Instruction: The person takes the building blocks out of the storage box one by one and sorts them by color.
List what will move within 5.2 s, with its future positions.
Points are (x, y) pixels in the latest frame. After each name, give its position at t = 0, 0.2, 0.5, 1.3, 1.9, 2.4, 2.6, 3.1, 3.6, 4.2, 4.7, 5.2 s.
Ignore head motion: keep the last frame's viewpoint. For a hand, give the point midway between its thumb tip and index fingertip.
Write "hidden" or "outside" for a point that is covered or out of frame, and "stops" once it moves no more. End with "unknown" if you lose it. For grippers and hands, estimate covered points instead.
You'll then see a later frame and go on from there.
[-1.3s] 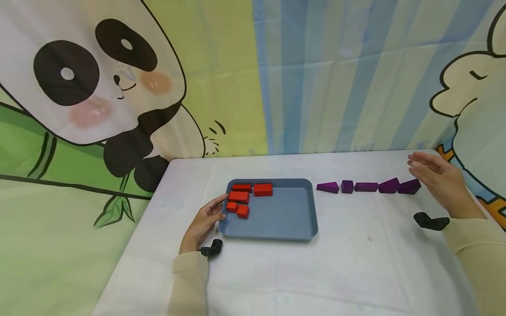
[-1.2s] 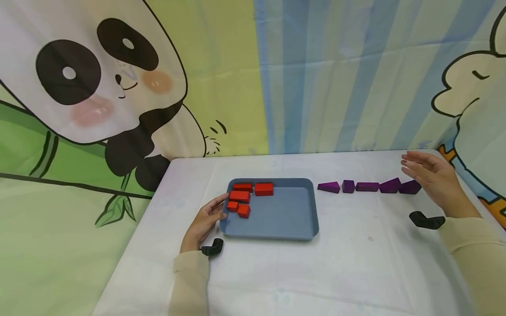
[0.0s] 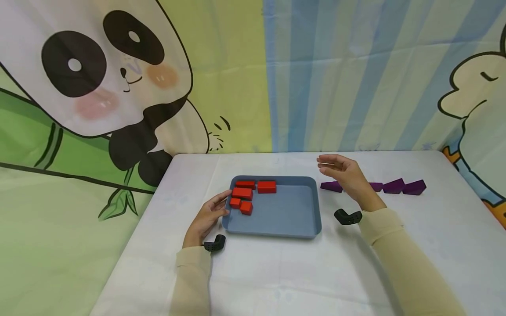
red rectangular block: (266, 187) (266, 187) (266, 187) (266, 187) (266, 187) (266, 188) (268, 186) (288, 180) (320, 182) (335, 198) stops
right hand: (318, 164) (305, 166) (291, 169) (274, 180) (268, 186) (269, 188) (271, 186) (292, 179) (325, 181) (338, 197) (338, 197) (323, 186)

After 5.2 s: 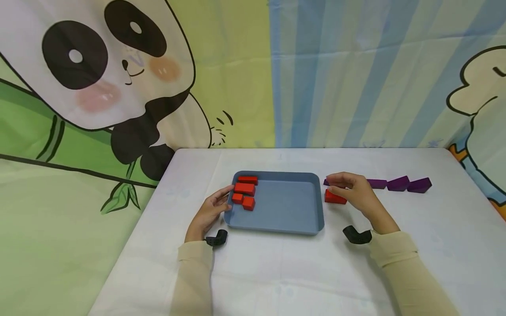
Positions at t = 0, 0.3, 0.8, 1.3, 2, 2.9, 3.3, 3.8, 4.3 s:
red cube block: (248, 203) (248, 203) (248, 203) (248, 203) (248, 203) (278, 196) (310, 195) (355, 195) (356, 198)
right hand: (326, 183) (307, 184) (275, 192) (254, 200) (247, 203) (278, 196) (312, 196) (355, 195) (359, 198)

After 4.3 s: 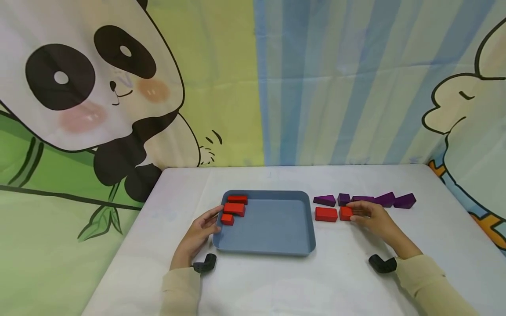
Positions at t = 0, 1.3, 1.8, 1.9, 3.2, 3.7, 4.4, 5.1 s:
long thin red block: (237, 199) (237, 199) (237, 199) (237, 199) (244, 193) (270, 188) (331, 193) (365, 205)
right hand: (348, 214) (283, 185) (258, 190) (254, 192) (249, 192) (279, 185) (340, 191) (374, 205)

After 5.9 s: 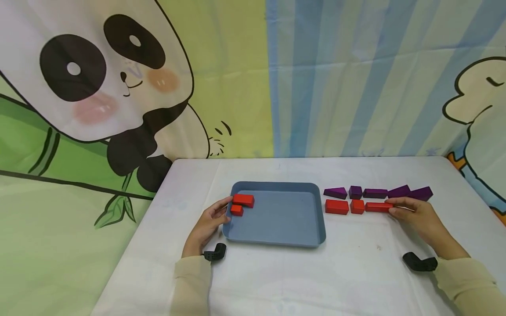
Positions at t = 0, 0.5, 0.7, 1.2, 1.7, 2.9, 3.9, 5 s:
red arch block: (244, 200) (244, 200) (244, 200) (244, 200) (244, 200) (244, 200) (243, 199) (276, 179)
right hand: (389, 206) (388, 204) (384, 199) (355, 189) (319, 185) (257, 187) (246, 199) (281, 177)

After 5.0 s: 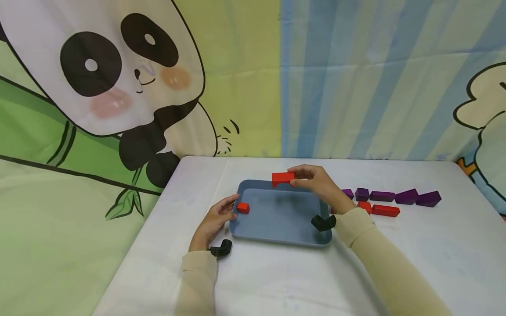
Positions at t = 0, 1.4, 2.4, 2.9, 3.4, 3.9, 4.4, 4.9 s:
red arch block: (283, 178) (374, 184) (417, 204) (415, 211) stops
right hand: (288, 177) (384, 182) (426, 205) (420, 211) (419, 211) (419, 195) (386, 181) (347, 173)

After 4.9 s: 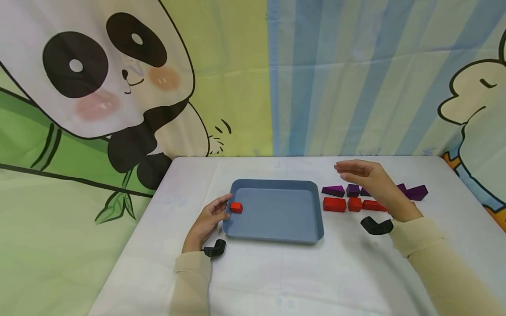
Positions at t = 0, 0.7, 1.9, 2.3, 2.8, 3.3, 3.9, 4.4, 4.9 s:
small red block: (236, 207) (236, 207) (236, 207) (236, 207) (236, 207) (241, 202) (265, 184) (306, 178) (343, 178)
right hand: (338, 170) (288, 174) (248, 193) (238, 201) (236, 206) (240, 202) (266, 184) (306, 178) (346, 177)

